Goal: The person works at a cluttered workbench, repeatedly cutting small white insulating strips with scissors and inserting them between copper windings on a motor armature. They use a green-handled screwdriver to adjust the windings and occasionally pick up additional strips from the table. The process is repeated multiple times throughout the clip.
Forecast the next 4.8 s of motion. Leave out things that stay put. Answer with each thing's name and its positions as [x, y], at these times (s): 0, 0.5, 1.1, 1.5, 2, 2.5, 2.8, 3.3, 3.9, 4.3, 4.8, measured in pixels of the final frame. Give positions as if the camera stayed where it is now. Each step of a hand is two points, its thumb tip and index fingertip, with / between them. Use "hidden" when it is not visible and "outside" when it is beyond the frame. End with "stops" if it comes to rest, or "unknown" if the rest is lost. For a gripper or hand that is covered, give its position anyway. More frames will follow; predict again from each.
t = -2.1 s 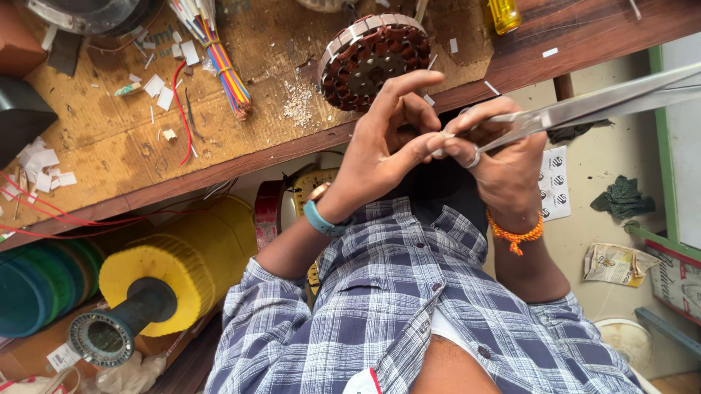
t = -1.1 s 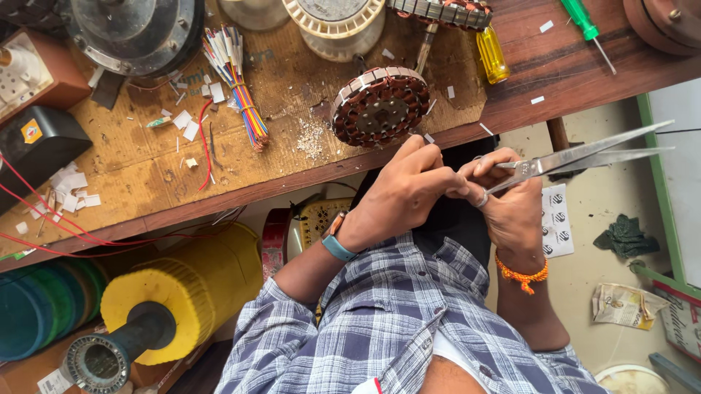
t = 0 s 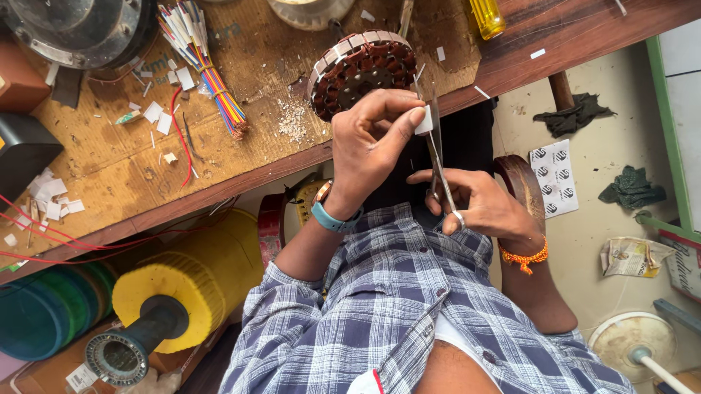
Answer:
steel scissors: [435, 148] [432, 144] [500, 112] [572, 124] [441, 155] [440, 151] [468, 143] [571, 5] outside outside outside
small white insulating strip: [423, 120] [418, 117] [409, 111] [459, 143] [431, 121] [427, 119] [411, 113] [411, 143] [426, 155] [421, 147] [417, 145]
left hand: [417, 112]/[418, 105] [411, 109]/[412, 105] [396, 106]/[399, 108] [451, 146]/[453, 129] [421, 119]/[427, 111] [417, 116]/[421, 112] [402, 110]/[410, 99] [398, 144]/[404, 139] [413, 154]/[420, 149] [410, 149]/[415, 140] [410, 151]/[410, 148]
right hand: [442, 234]/[414, 183] [435, 227]/[420, 186] [456, 206]/[444, 162] [471, 143]/[489, 130] [436, 230]/[424, 182] [435, 226]/[432, 192] [461, 195]/[458, 175] [561, 55]/[594, 37] [561, 36]/[589, 5] outside [424, 151]/[422, 134]

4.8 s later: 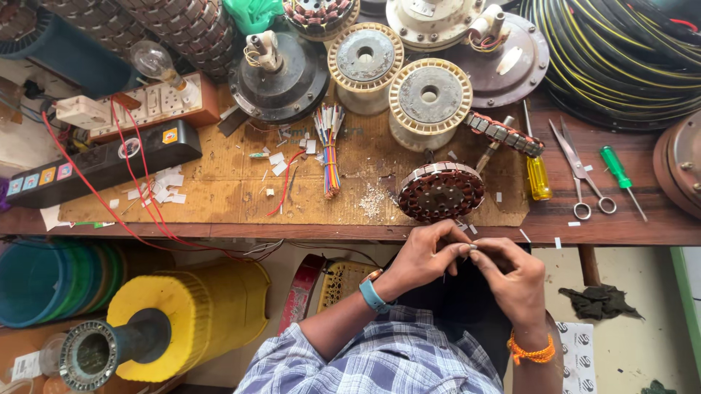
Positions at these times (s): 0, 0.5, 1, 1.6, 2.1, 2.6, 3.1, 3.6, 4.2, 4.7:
small white insulating strip: [472, 247] [482, 249] [469, 242] [474, 230] [486, 231] [491, 236] [477, 242] [473, 239] [468, 224] [471, 229]
left hand: [466, 247]/[466, 247] [476, 250]/[481, 248] [464, 242]/[466, 240] [462, 235]/[466, 228] [482, 237]/[482, 228] [481, 239]/[484, 235] [471, 243]/[473, 242] [466, 242]/[469, 239] [464, 228]/[459, 225] [464, 234]/[466, 227]
right hand: [475, 254]/[477, 242] [486, 257]/[489, 249] [471, 248]/[476, 241] [477, 232]/[477, 224] [493, 231]/[493, 227] [493, 236]/[497, 231] [479, 249]/[486, 245] [477, 245]/[481, 237] [474, 227]/[474, 217] [478, 229]/[477, 220]

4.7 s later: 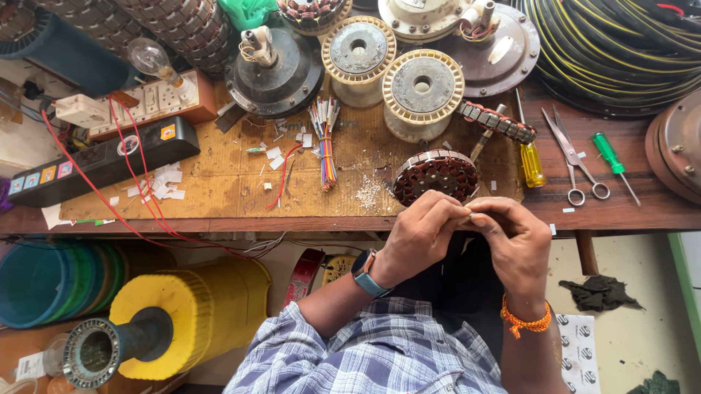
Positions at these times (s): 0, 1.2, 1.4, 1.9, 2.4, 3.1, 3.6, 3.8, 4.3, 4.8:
round copper-wound motor armature: [436, 178] [436, 178] [436, 178] [436, 178] [454, 182] [450, 188] [449, 186] [450, 191] [451, 194] [452, 187]
small white insulating strip: [468, 212] [466, 222] [466, 241] [475, 224] [473, 171] [462, 189] [465, 187] [461, 192] stops
left hand: [461, 217]/[462, 210] [465, 232]/[465, 217] [464, 244]/[468, 229] [469, 226]/[469, 204] [459, 183]/[455, 156] [456, 197]/[463, 168] [459, 193]/[456, 160] [452, 196]/[454, 175] [451, 203]/[454, 181] [448, 198]/[451, 175]
right hand: [475, 213]/[474, 204] [473, 222]/[472, 219] [477, 239]/[475, 236] [483, 221]/[485, 220] [478, 167]/[483, 164] [468, 189]/[472, 185] [470, 188]/[473, 182] [467, 194]/[470, 189] [463, 199]/[464, 193] [461, 199]/[459, 191]

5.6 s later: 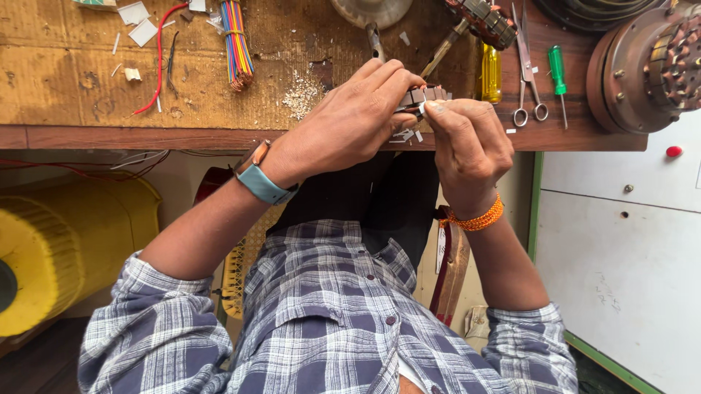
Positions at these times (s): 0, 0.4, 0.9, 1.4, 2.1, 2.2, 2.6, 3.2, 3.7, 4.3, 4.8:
green-handled screwdriver: [560, 86] [560, 86] [560, 86] [560, 86] [560, 86] [560, 86] [560, 86] [560, 86] [600, 103] [521, 146] [500, 136]
round copper-wound motor armature: [416, 101] [405, 123] [404, 135] [405, 141] [411, 139] [411, 138] [405, 110] [423, 106] [419, 131] [433, 132] [431, 130]
small white insulating strip: [423, 107] [407, 132] [408, 146] [406, 156] [416, 149] [418, 147] hidden hidden hidden hidden hidden
left hand: [411, 124]/[415, 84] [394, 145]/[409, 104] [411, 151]/[395, 112] [411, 162]/[398, 120] [418, 156]/[403, 122] [419, 153]/[404, 122] [408, 126]/[402, 86] [408, 125]/[406, 97] [406, 153]/[423, 115] [415, 155]/[441, 121] [419, 152]/[446, 115]
right hand: [430, 107]/[433, 103] [408, 134]/[432, 104] [403, 149]/[422, 114] [403, 160]/[421, 128] [411, 151]/[426, 128] [414, 148]/[429, 127] [405, 131]/[431, 91] [578, 83]/[581, 70] [591, 104]/[597, 95] [502, 140]/[538, 109] [479, 122]/[508, 105]

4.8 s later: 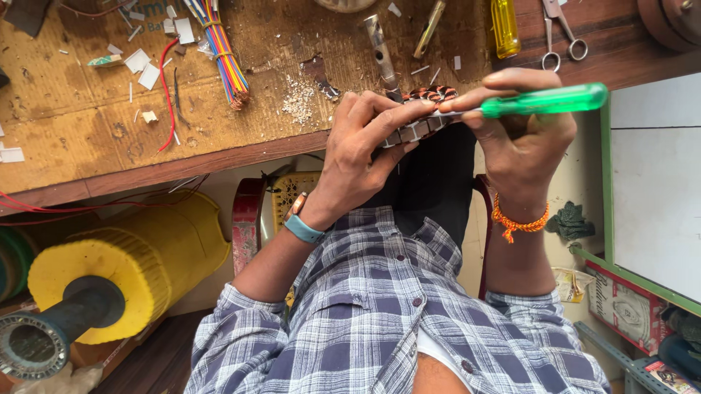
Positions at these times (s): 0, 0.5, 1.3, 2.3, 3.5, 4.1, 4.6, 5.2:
green-handled screwdriver: [504, 107] [481, 83] [592, 51] hidden hidden hidden outside outside
round copper-wound motor armature: [416, 120] [409, 116] [352, 63] [352, 13] stops
left hand: [411, 144]/[427, 103] [408, 135]/[427, 90] [331, 74]/[324, 22] [365, 83]/[363, 85] unknown
right hand: [465, 103]/[495, 78] [445, 89]/[465, 60] [581, 69]/[591, 55] [534, 133]/[532, 128] [510, 143]/[513, 137] [515, 145]/[515, 139] [522, 156]/[516, 151] [518, 155]/[512, 151]

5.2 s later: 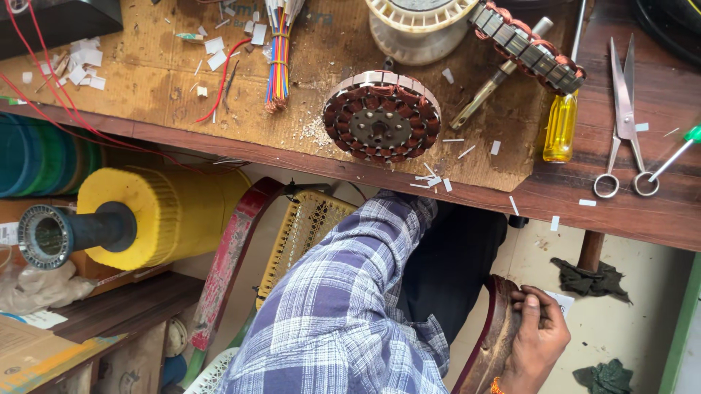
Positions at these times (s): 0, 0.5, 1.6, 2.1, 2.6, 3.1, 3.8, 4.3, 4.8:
steel scissors: [625, 123] [625, 123] [625, 123] [625, 123] [625, 123] [625, 123] [625, 123] [557, 203] [422, 257]
bunch of white insulating pieces: hidden hidden [344, 63] [305, 101] stops
small white insulating strip: hidden hidden hidden hidden hidden [272, 155] [345, 215] [412, 223] [434, 222]
left hand: [470, 115]/[472, 97] [440, 117]/[441, 92] [326, 67]/[331, 73] [281, 86]/[286, 80] [262, 113]/[253, 87] [271, 174]/[264, 155] [344, 222]/[341, 207] [412, 215]/[419, 216] [434, 214]/[437, 217]
right hand: [527, 294]/[525, 287] [538, 309]/[531, 302] [546, 307]/[539, 300] [538, 298]/[533, 293] [527, 298]/[524, 292] [530, 295]/[524, 293] [626, 243]/[651, 232] [530, 239]/[575, 219] [377, 306]/[389, 265]

